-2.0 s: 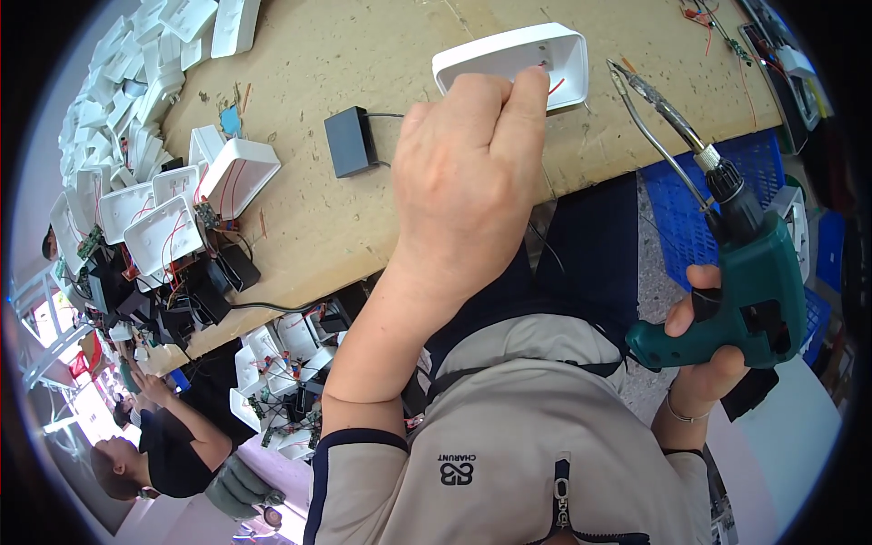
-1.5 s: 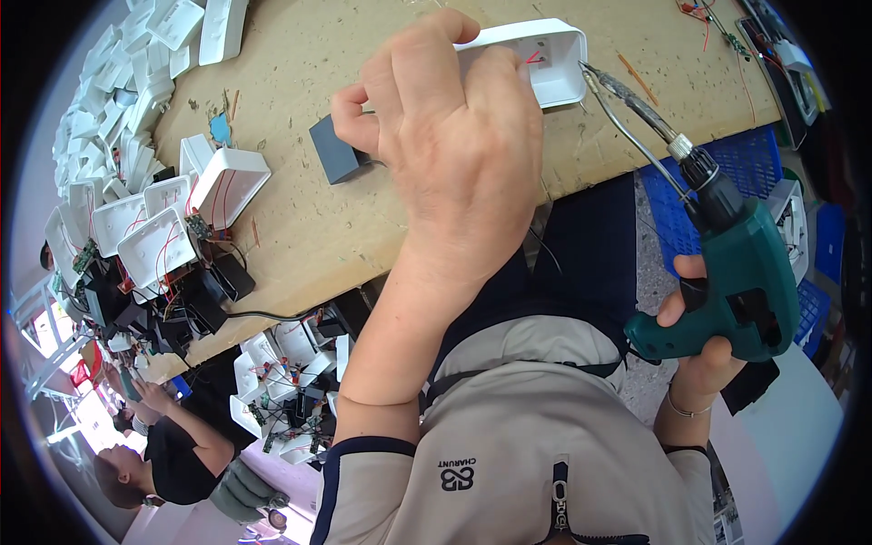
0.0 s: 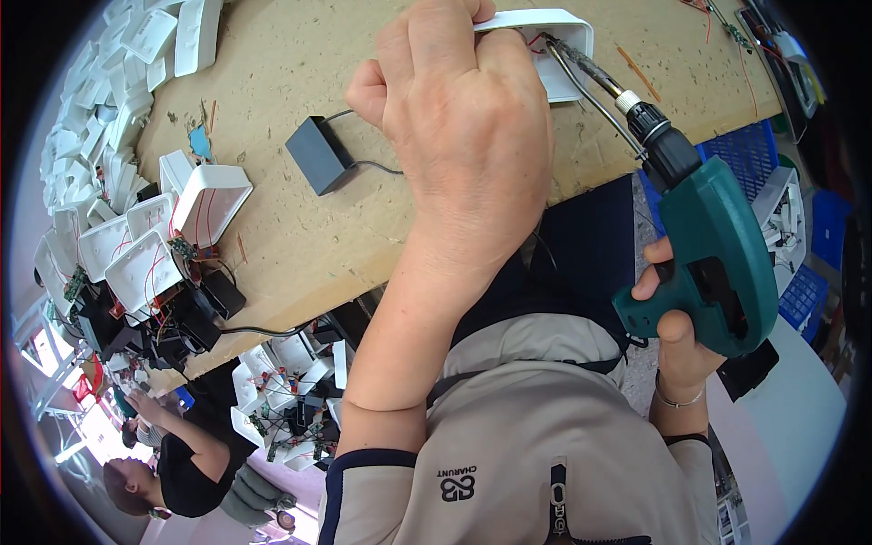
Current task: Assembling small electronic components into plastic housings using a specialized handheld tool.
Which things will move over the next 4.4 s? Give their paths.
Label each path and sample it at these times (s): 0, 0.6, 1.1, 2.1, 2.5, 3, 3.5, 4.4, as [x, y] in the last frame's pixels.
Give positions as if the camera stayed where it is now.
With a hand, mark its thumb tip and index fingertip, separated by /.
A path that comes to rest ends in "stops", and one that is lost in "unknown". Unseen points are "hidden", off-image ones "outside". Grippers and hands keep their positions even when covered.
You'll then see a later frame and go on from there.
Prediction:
green soldering gun: [711, 234] [715, 237] [716, 245] [759, 279] [786, 242] [767, 200] [767, 207] [771, 227]
white plastic housing: [525, 52] [525, 51] [524, 50] [501, 58] [157, 94] [30, 301] hidden hidden
black box with wired circuit board: [320, 154] [320, 155] [316, 157] [303, 158] [320, 233] hidden hidden hidden
left hand: [551, 58]/[554, 31] [556, 43]/[559, 22] [556, 39]/[555, 21] [498, 120]/[496, 13] [224, 172]/[126, 124] [37, 301]/[38, 318] [96, 89]/[98, 79] [449, 78]/[440, 23]
right hand: [666, 334]/[684, 224] [663, 343]/[691, 230] [663, 351]/[697, 228] [722, 372]/[733, 254] [778, 324]/[744, 229] [775, 260]/[734, 191] [775, 272]/[733, 189] [777, 297]/[740, 208]

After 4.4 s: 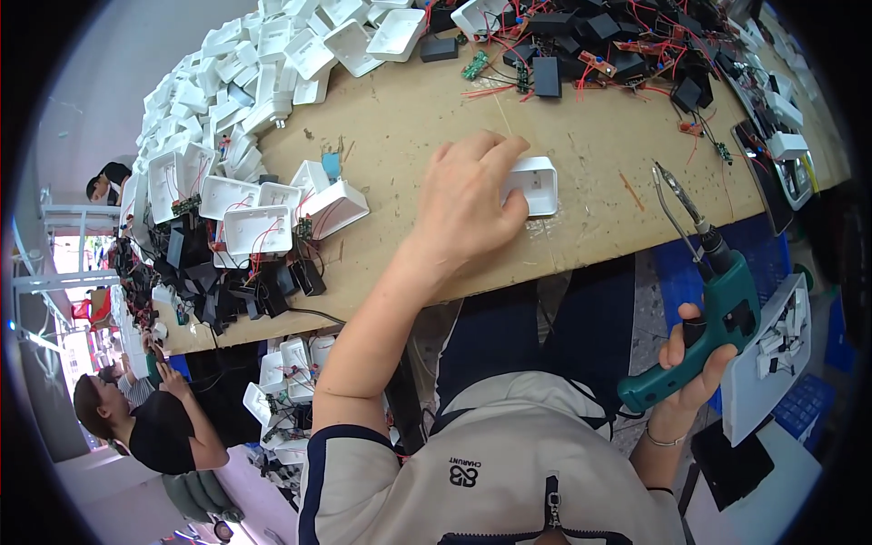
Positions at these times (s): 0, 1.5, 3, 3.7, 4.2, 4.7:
green soldering gun: [729, 300] [693, 244] [690, 304] [640, 201] [666, 349] [642, 325]
white plastic housing: [518, 187] [522, 182] [534, 183] [540, 178] [547, 178] [550, 177]
black box with wired circuit board: [546, 76] [384, 238] [415, 242] [418, 237] stops
left hand: [516, 184]/[518, 149] [405, 222]/[385, 201] [513, 196]/[519, 188] [521, 197]/[518, 195] [535, 179]/[531, 179] [538, 176]/[530, 179]
right hand: [733, 353]/[706, 289] [714, 298]/[666, 234] [660, 354]/[661, 285] [643, 236]/[620, 188] [618, 397]/[635, 340] [588, 370]/[614, 324]

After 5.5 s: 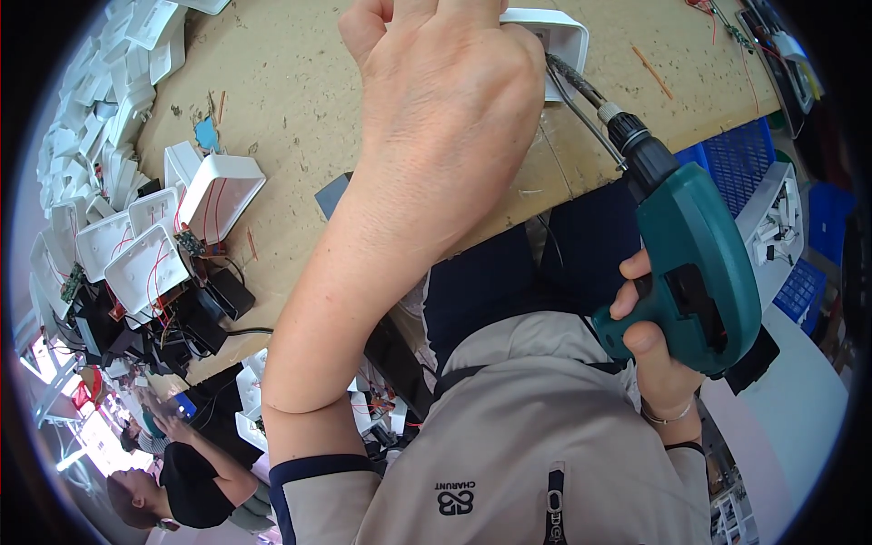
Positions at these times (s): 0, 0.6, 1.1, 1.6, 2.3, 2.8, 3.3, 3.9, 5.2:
green soldering gun: [691, 245] [693, 247] [694, 245] [696, 256] [707, 284] [753, 304] [746, 146] [684, 72] [710, 273]
white plastic housing: [534, 52] [530, 52] [530, 52] [529, 52] [527, 52] [489, 55] [489, 55] [489, 55] [521, 38]
black box with wired circuit board: [332, 195] [327, 200] [326, 201] [326, 201] [326, 201] [353, 215] [373, 225] [309, 221] [331, 202]
left hand: [523, 51]/[511, 62] [534, 39]/[519, 42] [502, 59]/[487, 63] unknown
right hand: [632, 342]/[649, 243] [628, 344]/[648, 259] [623, 347]/[652, 246] [631, 356]/[666, 231] [638, 387]/[666, 258] [695, 397]/[712, 264] [782, 238]/[697, 111] [729, 124]/[630, 40] [649, 375]/[666, 249]

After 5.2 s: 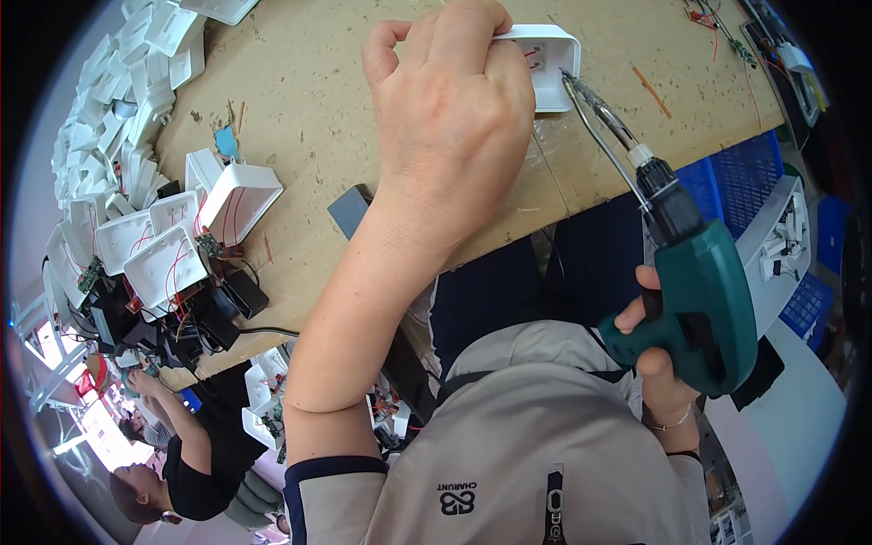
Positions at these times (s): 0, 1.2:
green soldering gun: [702, 289] [688, 246]
right hand: [637, 384]/[662, 265] [614, 332]/[645, 260]

